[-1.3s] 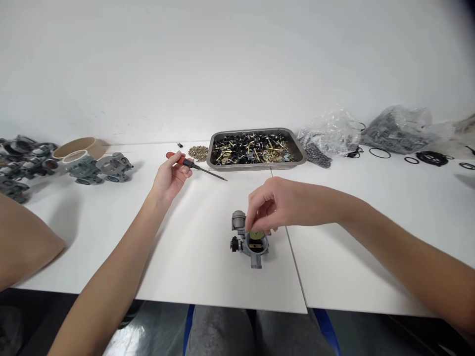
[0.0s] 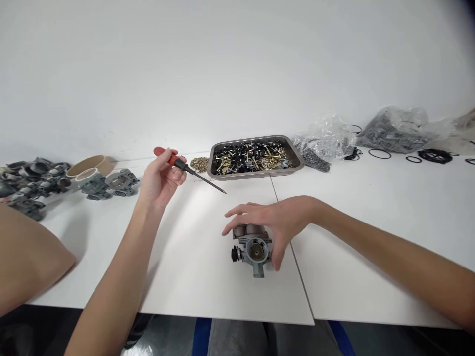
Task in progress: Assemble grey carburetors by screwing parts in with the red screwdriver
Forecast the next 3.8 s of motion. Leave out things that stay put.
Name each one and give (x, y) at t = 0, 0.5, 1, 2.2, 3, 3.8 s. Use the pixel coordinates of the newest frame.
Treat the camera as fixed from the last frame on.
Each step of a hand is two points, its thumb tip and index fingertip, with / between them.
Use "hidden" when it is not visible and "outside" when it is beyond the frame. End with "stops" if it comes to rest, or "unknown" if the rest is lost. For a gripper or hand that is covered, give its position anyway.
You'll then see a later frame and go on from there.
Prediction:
red-handled screwdriver: (183, 166) (218, 154) (242, 179) (252, 188) (250, 192) (256, 195)
left hand: (170, 147)/(176, 152) (216, 138)/(230, 140) (257, 171)/(258, 170) (268, 189)/(269, 185) unknown
right hand: (278, 273)/(228, 235) (274, 273)/(230, 252) stops

